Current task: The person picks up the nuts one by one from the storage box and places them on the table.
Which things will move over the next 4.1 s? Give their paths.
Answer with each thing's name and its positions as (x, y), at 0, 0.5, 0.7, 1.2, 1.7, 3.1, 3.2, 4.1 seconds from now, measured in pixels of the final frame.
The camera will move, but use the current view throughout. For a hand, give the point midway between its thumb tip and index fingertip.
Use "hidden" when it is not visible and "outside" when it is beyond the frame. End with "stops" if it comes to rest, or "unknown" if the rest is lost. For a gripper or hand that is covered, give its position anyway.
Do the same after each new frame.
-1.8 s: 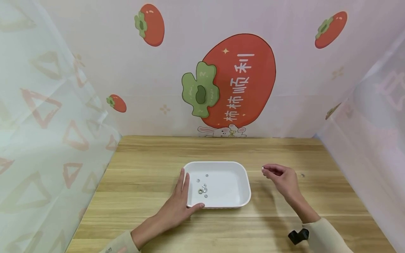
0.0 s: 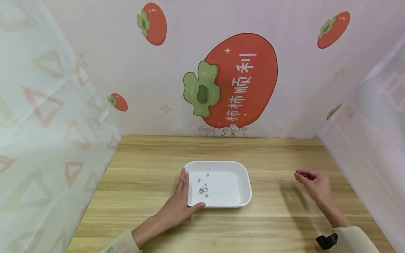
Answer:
small silver nut: (295, 171) (304, 171) (307, 172) (311, 175) (310, 179) (311, 181) (310, 181) hidden
right hand: (294, 174) (303, 174) (306, 174) (312, 178) (310, 182) (310, 183) (310, 183) (305, 174)

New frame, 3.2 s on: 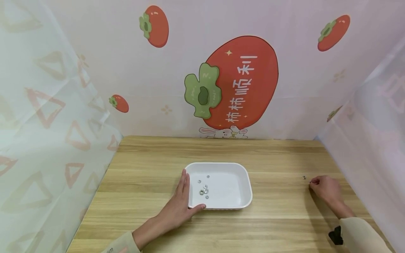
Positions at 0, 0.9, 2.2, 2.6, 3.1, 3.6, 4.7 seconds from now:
right hand: (311, 185) (305, 175) (270, 169) (260, 170) (243, 175) (230, 181) (211, 193)

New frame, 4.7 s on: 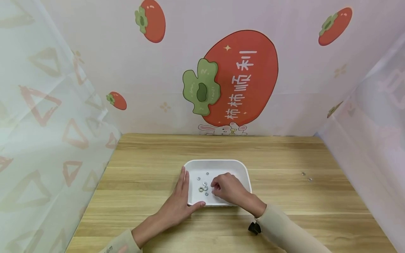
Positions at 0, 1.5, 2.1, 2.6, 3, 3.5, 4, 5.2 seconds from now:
small silver nut: (206, 194) hidden (207, 189) (208, 184) (211, 178) (216, 176) (223, 173) (248, 169)
right hand: (210, 191) (205, 195) (205, 191) (205, 187) (208, 180) (213, 178) (221, 176) (246, 171)

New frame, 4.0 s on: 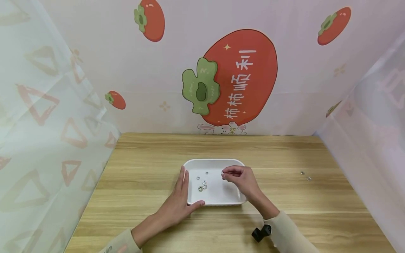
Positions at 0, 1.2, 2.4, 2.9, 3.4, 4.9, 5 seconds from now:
small silver nut: (222, 173) (248, 168) (270, 168) (277, 170) (282, 171) (303, 177) (303, 178)
right hand: (220, 176) (246, 170) (268, 169) (275, 171) (281, 172) (303, 179) (303, 180)

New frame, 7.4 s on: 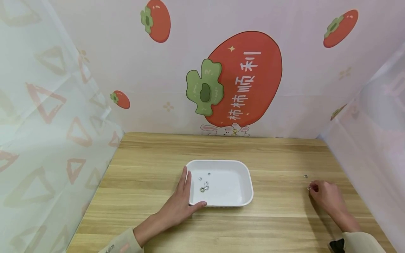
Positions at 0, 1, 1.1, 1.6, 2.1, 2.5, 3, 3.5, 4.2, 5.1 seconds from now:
right hand: (310, 189) (287, 174) (283, 172) (267, 168) (246, 168) (227, 175) (213, 183) (211, 188) (207, 190) (207, 191)

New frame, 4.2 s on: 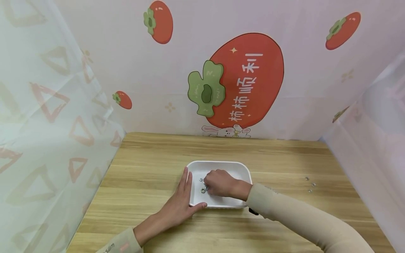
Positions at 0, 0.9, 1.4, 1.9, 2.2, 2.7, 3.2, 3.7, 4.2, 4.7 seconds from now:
larger silver hex nut: hidden hidden (211, 185) (213, 182) (215, 181) (218, 179) (222, 176) (224, 175) (233, 171) (244, 170)
right hand: (207, 191) (207, 192) (211, 189) (212, 186) (213, 185) (215, 182) (219, 180) (221, 179) (230, 175) (241, 174)

